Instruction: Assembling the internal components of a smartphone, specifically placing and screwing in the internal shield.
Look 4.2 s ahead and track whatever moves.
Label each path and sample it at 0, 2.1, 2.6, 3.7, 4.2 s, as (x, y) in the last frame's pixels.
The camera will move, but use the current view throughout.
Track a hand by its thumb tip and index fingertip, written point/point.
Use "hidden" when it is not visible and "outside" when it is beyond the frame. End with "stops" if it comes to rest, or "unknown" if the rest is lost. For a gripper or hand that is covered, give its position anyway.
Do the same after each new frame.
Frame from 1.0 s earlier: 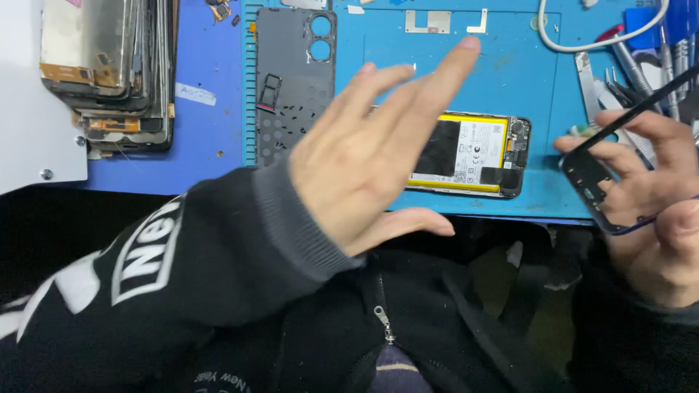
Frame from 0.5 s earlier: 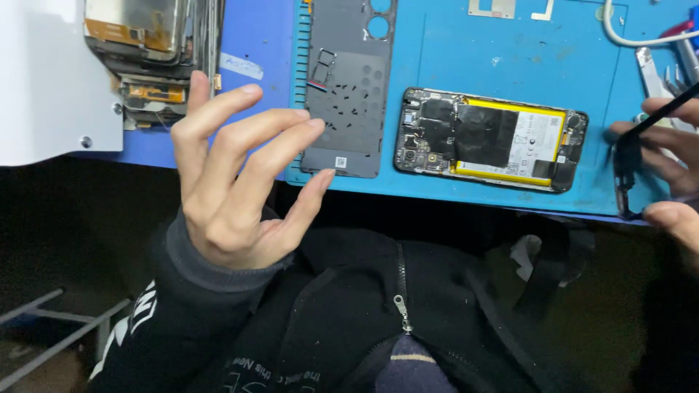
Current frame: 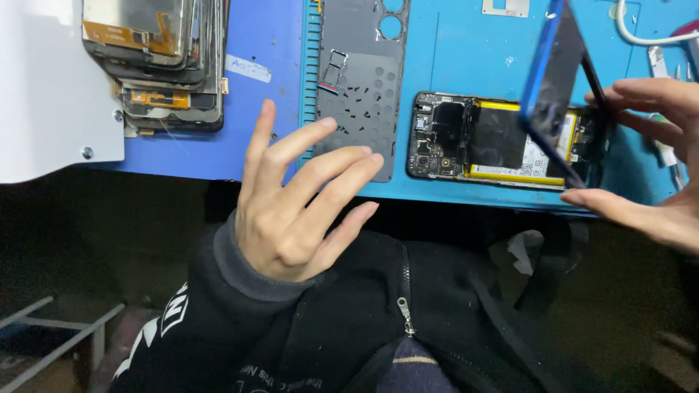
blue-edged phone midframe shield: (564, 93) (532, 155) (550, 202) (536, 235) (535, 232)
left hand: (365, 204)/(373, 160) (451, 162)/(453, 120) (432, 224)/(460, 189) (426, 214)/(438, 182) (422, 197)/(432, 176)
right hand: (571, 190)/(616, 82) (614, 226)/(580, 208) (532, 197)/(491, 182) (524, 219)/(475, 178) (526, 215)/(479, 177)

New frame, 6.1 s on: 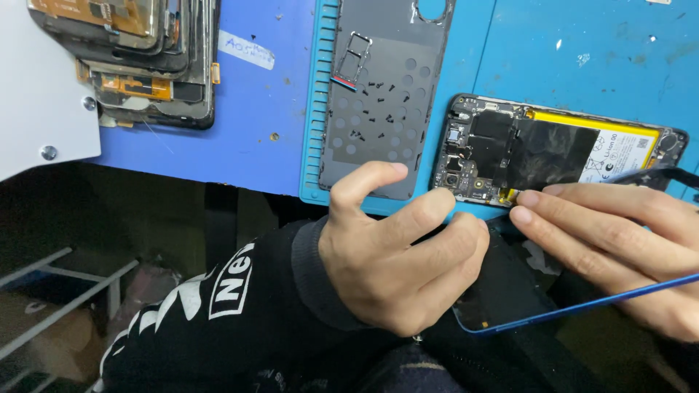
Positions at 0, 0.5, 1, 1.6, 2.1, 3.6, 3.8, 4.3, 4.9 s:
blue-edged phone midframe shield: (592, 297) (589, 291) (590, 288) (591, 288) (587, 288) (575, 288) (576, 288) (600, 265) (617, 173)
left hand: (444, 248)/(461, 237) (447, 241)/(460, 231) (463, 222)/(483, 208) (447, 225)/(470, 214) (444, 224)/(466, 213) (467, 205)/(478, 194) (463, 209)/(481, 190) (460, 276)/(477, 231) (469, 208)/(496, 183)
right hand: (595, 280)/(526, 202) (585, 264)/(524, 199) (580, 255)/(526, 198) (580, 255)/(526, 198) (570, 257)/(524, 197) (554, 250)/(515, 203) (559, 253)/(518, 204) (559, 244)/(529, 191) (675, 184)/outside

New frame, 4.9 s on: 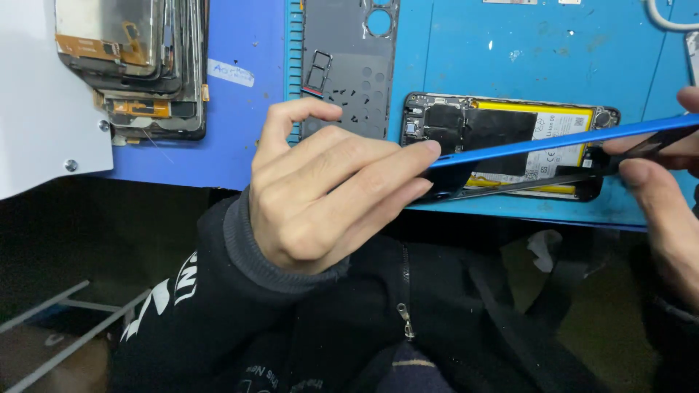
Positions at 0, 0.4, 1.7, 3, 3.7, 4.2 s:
blue-edged phone midframe shield: (557, 151) (535, 147) (516, 157) (586, 144) (547, 161) (515, 159)
opened smartphone with yellow-edged battery: (509, 140) (509, 140) (511, 157) (584, 136) (534, 160) (509, 154)
left hand: (420, 178)/(427, 147) (444, 219)/(461, 97) (423, 207)/(489, 97) (583, 159)/(616, 75) (582, 153)/(578, 89) (588, 137)/(644, 121)
right hand: (627, 164)/(657, 126) (620, 168)/(669, 113) (603, 225)/(633, 113) (610, 223)/(632, 196) (592, 234)/(617, 213) (608, 227)/(629, 216)

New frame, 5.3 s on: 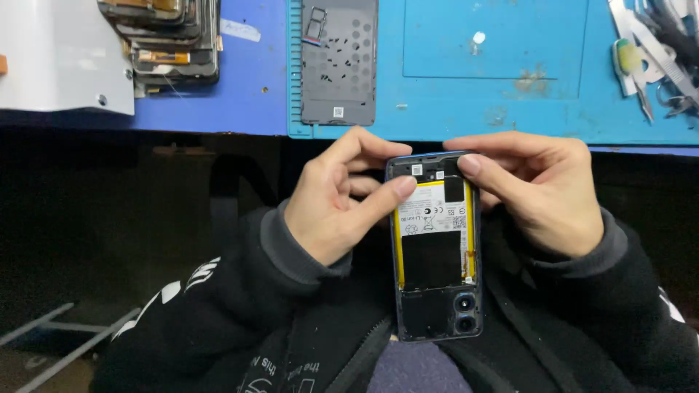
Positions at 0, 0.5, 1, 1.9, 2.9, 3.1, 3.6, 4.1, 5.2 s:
blue-edged phone midframe shield: (435, 246) (440, 255) (437, 255) (429, 240) (422, 246) (420, 245) (413, 246) (417, 238) (415, 236)
opened smartphone with yellow-edged battery: (435, 246) (440, 255) (437, 255) (429, 240) (422, 246) (420, 245) (413, 246) (417, 238) (415, 236)
left hand: (408, 187)/(404, 157) (411, 178)/(418, 168) (406, 177)/(414, 167) (465, 155)/(449, 158) (464, 148)/(455, 151) (454, 151)/(445, 151) (448, 146)/(440, 149) (465, 158)/(462, 171) (465, 161)/(438, 167)
right hand: (465, 163)/(453, 147) (490, 171)/(475, 161) (485, 171)/(468, 161) (479, 155)/(473, 170) (463, 177)/(461, 188) (467, 179)/(453, 182) (461, 196)/(453, 202) (464, 187)/(434, 188) (461, 190)/(452, 202)

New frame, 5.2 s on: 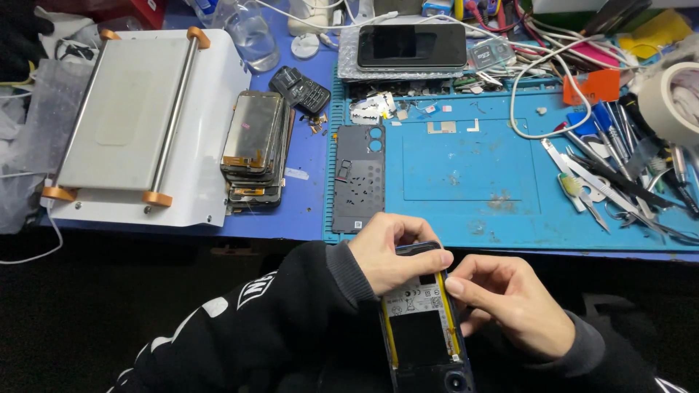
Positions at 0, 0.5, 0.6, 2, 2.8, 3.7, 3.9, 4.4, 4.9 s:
blue-edged phone midframe shield: (423, 322) (419, 321) (418, 321) (437, 327) (444, 323) (455, 305) (457, 285) (461, 230) (471, 226)
opened smartphone with yellow-edged battery: (423, 322) (419, 321) (418, 321) (437, 327) (444, 323) (455, 305) (457, 285) (461, 230) (471, 226)
left hand: (449, 258)/(433, 264) (438, 235)/(421, 262) (436, 235)/(420, 263) (401, 259)/(410, 264) (411, 264)/(419, 266) (417, 294)/(428, 303) (417, 266)/(429, 280) (412, 247)/(390, 193) (416, 251)/(425, 181)
right hand: (456, 283)/(453, 294) (452, 315)/(454, 322) (451, 316)/(454, 321) (458, 254)/(459, 266) (447, 255)/(450, 257) (463, 243)/(471, 246) (477, 229)/(486, 236) (521, 255)/(534, 203) (510, 270)/(518, 205)

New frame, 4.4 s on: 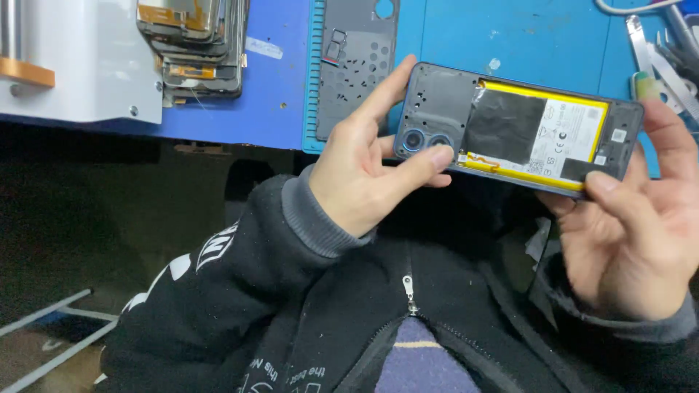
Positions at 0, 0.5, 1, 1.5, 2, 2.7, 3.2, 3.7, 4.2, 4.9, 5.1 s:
blue-edged phone midframe shield: (517, 131) (517, 122) (525, 111) (532, 105) (530, 103) (525, 109) (527, 110) (528, 109) (534, 113) (541, 113) (542, 113)
opened smartphone with yellow-edged battery: (517, 131) (517, 122) (525, 111) (532, 100) (530, 100) (525, 109) (527, 110) (528, 109) (534, 110) (541, 113) (542, 113)
left hand: (438, 154)/(411, 60) (432, 152)/(466, 42) (428, 134)/(464, 34) (432, 141)/(480, 43) (434, 141)/(483, 37) (429, 138)/(474, 46) (433, 137)/(474, 45) (434, 136)/(466, 48) (467, 150)/(500, 57) stops
right hand: (603, 178)/(651, 93) (551, 184)/(593, 93) (575, 173)/(608, 73) (516, 146)/(511, 94) (523, 155)/(504, 99) (527, 165)/(497, 124) (529, 176)/(495, 126) (531, 180)/(487, 134) (531, 183)/(488, 140) (532, 187)/(491, 142) (526, 187)/(493, 141)

